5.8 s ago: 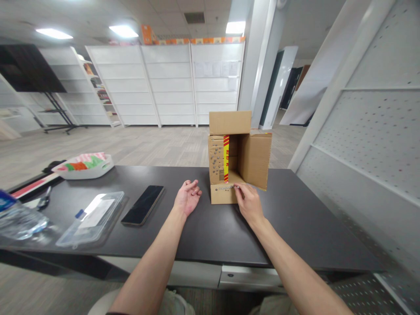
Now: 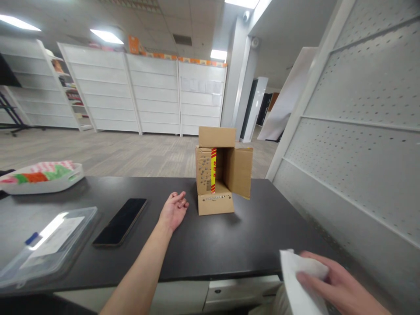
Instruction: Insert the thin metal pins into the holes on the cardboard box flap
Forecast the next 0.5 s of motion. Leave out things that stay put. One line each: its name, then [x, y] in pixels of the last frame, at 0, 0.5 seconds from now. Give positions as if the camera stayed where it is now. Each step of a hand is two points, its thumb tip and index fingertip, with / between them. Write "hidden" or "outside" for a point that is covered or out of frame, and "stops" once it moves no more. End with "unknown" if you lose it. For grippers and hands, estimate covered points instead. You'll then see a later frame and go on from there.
white paper tissue: [302, 282] [238, 257]
right hand: [287, 265]/[289, 268] [241, 247]/[235, 223]

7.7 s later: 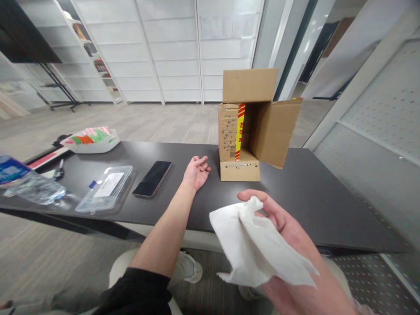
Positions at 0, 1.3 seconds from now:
white paper tissue: [256, 245] [226, 239]
right hand: [254, 214]/[241, 198] [235, 239]/[226, 228]

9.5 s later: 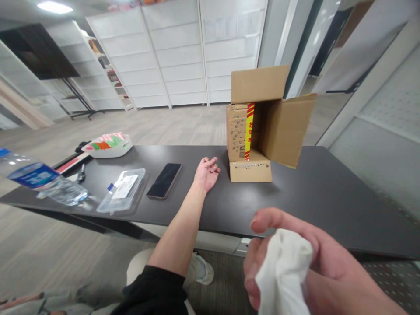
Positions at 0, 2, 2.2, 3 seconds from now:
white paper tissue: [283, 273] [237, 247] [240, 246] [248, 246]
right hand: [285, 279]/[249, 237] [239, 246]/[235, 234] unknown

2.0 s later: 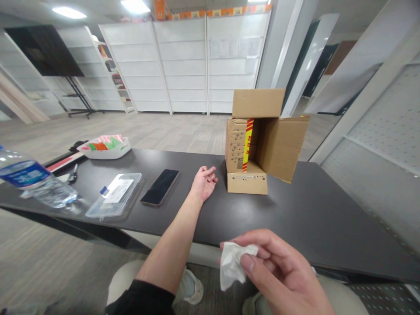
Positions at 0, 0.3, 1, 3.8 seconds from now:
white paper tissue: [235, 262] [238, 262] [244, 262] hidden

